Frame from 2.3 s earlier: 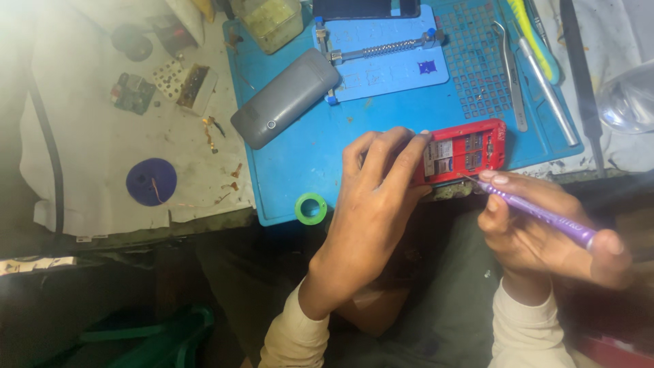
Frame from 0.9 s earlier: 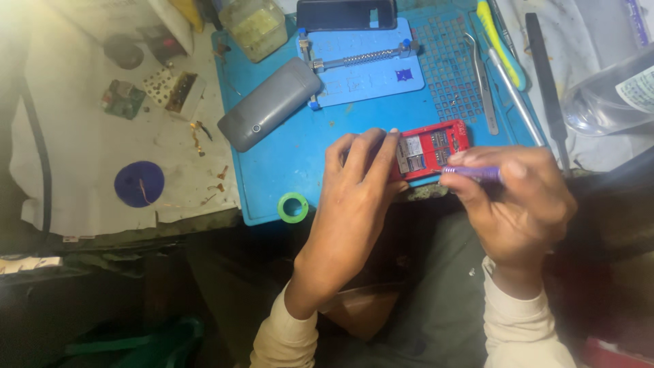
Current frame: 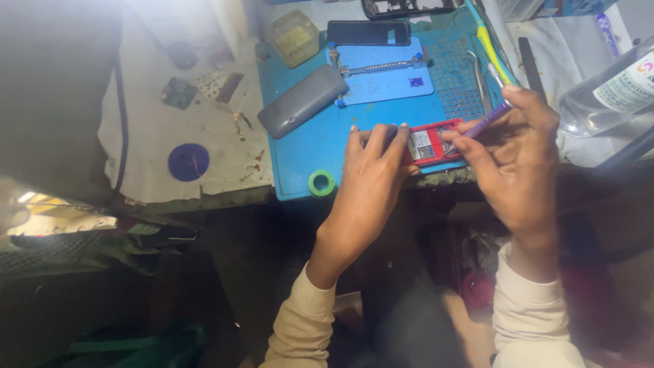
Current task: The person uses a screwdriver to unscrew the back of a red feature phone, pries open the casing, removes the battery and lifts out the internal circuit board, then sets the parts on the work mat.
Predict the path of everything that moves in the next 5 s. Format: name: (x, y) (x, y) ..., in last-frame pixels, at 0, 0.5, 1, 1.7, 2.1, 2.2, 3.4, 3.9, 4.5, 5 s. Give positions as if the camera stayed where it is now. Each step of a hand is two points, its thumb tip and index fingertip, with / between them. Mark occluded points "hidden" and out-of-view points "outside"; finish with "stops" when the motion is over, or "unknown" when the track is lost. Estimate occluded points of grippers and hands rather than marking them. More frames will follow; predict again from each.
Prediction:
purple screwdriver: (477, 127) (481, 115) (466, 117) (475, 121) (479, 122) (479, 122) (460, 127) (478, 121) (478, 122) (521, 99)
right hand: (455, 137)/(504, 84) (476, 123)/(519, 63) (448, 138)/(489, 80) (471, 128)/(514, 78) (473, 139)/(519, 87) (460, 137)/(520, 82) (438, 153)/(487, 100) (453, 134)/(513, 85) (461, 133)/(514, 87) (494, 112)/(569, 75)

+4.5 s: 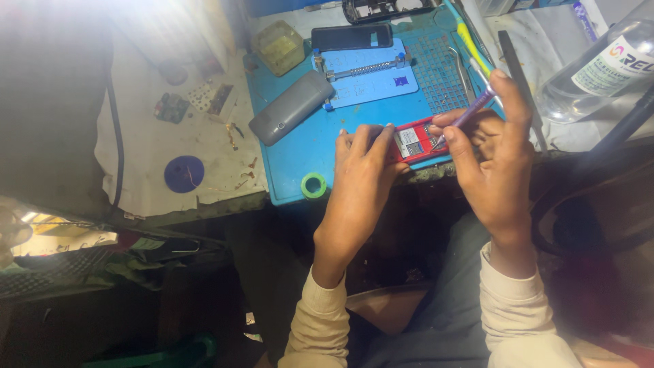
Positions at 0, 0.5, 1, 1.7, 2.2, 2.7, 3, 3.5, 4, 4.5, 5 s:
purple screwdriver: (466, 117) (508, 91) (522, 71) (508, 76) (518, 84) (525, 83) (529, 83) (535, 84) (536, 88) (516, 117) (487, 141)
left hand: (403, 165)/(393, 125) (403, 165)/(392, 124) (398, 168)/(388, 127) (396, 166)/(386, 126) (399, 166)/(389, 126) (443, 109)/(444, 87) (437, 103)/(434, 101) (418, 99)/(425, 87) (397, 175)/(370, 114) (387, 179)/(368, 111) (383, 172)/(364, 131)
right hand: (451, 128)/(498, 80) (481, 106)/(551, 64) (488, 93)/(559, 56) (477, 86)/(543, 50) (490, 90)/(552, 61) (492, 85)/(563, 64) (491, 85)/(561, 65) (493, 84)/(561, 67) (492, 96)/(572, 76) (489, 131)/(565, 104) (464, 147)/(541, 123)

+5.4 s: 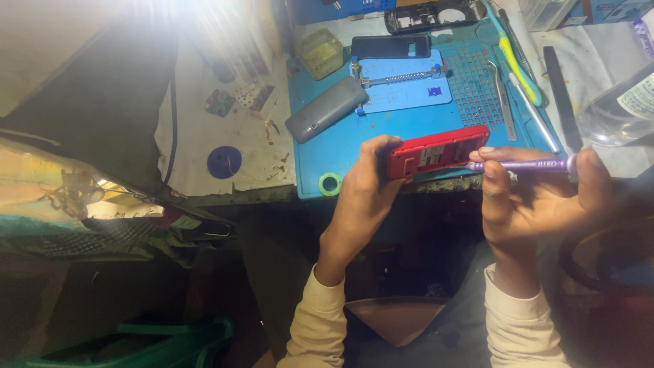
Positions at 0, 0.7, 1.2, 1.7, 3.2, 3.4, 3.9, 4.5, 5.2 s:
red feature phone: (437, 152) (437, 154) (438, 157) (434, 157) (350, 215) (352, 216) (380, 203) (400, 194) (393, 202)
purple screwdriver: (511, 166) (504, 169) (546, 171) (570, 176) (427, 169) stops
silver craft knife: (533, 110) (533, 110) (533, 110) (533, 110) (536, 113) (531, 109) (549, 177) (503, 230) (567, 290)
left hand: (407, 176)/(391, 140) (408, 181)/(388, 139) (406, 182)/(390, 141) (402, 183)/(386, 142) (313, 234)/(307, 179) (316, 230)/(311, 179) (344, 188)/(342, 136) (372, 173)/(367, 131) (343, 169)/(386, 133)
right hand: (491, 169)/(582, 154) (485, 170)/(573, 159) (529, 175)/(628, 176) (557, 177)/(630, 174) (519, 119)/(529, 99) (547, 125)/(553, 109) (616, 194)/(605, 182) (595, 247)/(601, 226) (645, 277)/(644, 277)

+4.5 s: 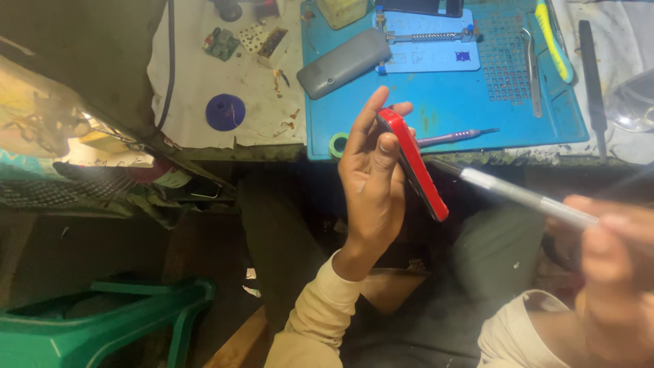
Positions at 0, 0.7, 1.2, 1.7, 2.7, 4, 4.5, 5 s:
red feature phone: (413, 165) (402, 173) (410, 177) (448, 216) (420, 204) (437, 181) (422, 172) (416, 169)
silver craft knife: (542, 203) (580, 269) (573, 249) (602, 213) (472, 223) (553, 320) (529, 319) (577, 283)
left hand: (385, 139)/(380, 94) (350, 134)/(400, 99) (358, 131)/(410, 106) (425, 143)/(488, 165) (367, 154)/(426, 155) (443, 163)/(462, 162) (440, 165)/(445, 153) (431, 156)/(433, 148)
right hand: (598, 231)/(604, 212) (632, 263)/(630, 263) outside/(651, 263) (642, 304)/(614, 293) (446, 236)/(456, 208) (549, 323)/(556, 292) (504, 281)/(514, 263) (529, 265)/(508, 244)

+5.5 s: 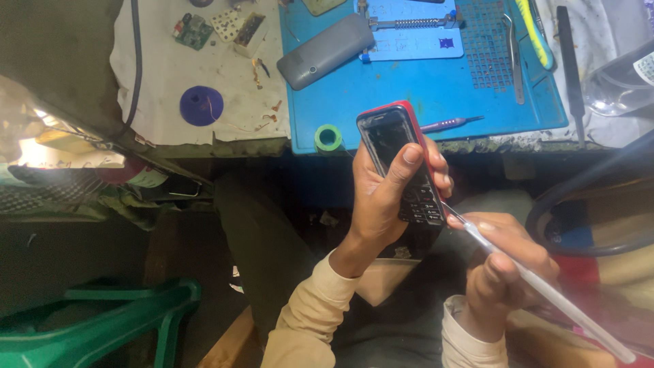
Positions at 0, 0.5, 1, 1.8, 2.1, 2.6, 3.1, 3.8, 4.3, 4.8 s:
red feature phone: (403, 164) (404, 164) (409, 167) (427, 177) (432, 177) (449, 190) (433, 186) (443, 195) (423, 180) (415, 171)
silver craft knife: (540, 285) (518, 289) (537, 259) (546, 242) (538, 211) (573, 258) (576, 290) (545, 205) (567, 249) (560, 281)
left hand: (413, 146)/(421, 150) (414, 148)/(420, 147) (423, 153)/(425, 147) (462, 180)/(443, 139) (461, 178)/(452, 145) (462, 167)/(477, 152) (426, 147)/(465, 144) (442, 166)/(473, 146) (430, 157)/(450, 131) (434, 156)/(439, 138)
right hand: (499, 267)/(490, 232) (484, 260)/(484, 226) (505, 246)/(486, 216) (512, 239)/(491, 212) (536, 211)/(495, 208) (560, 244)/(520, 232) (570, 282)/(530, 259) (540, 202)/(510, 227) (545, 230)/(512, 239) (508, 240)/(493, 238)

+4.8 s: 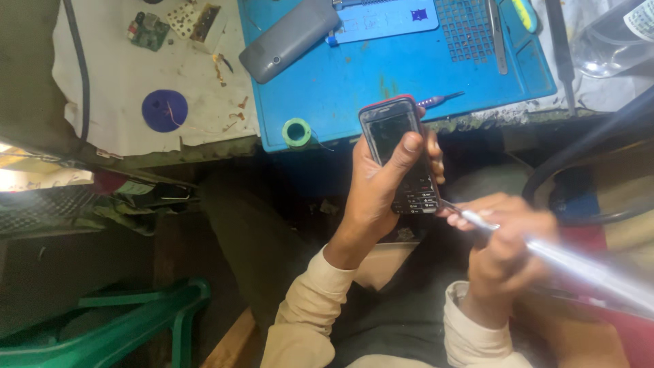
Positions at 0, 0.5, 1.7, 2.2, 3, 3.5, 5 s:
red feature phone: (400, 155) (415, 163) (409, 157) (396, 156) (408, 163) (410, 168) (433, 178)
silver craft knife: (557, 257) (476, 176) (542, 283) (489, 284) (480, 303) (520, 292) (538, 282)
left hand: (417, 139)/(423, 117) (430, 142)/(440, 117) (367, 122)/(417, 104) (337, 122)/(420, 107) (358, 125)/(434, 124) (356, 130)/(440, 132) (377, 136)/(460, 145)
right hand: (502, 219)/(487, 216) (493, 161)/(474, 191) (521, 284)/(509, 241) (461, 273)/(471, 249) (468, 292)/(475, 260) (517, 277)/(492, 242) (514, 282)/(479, 254)

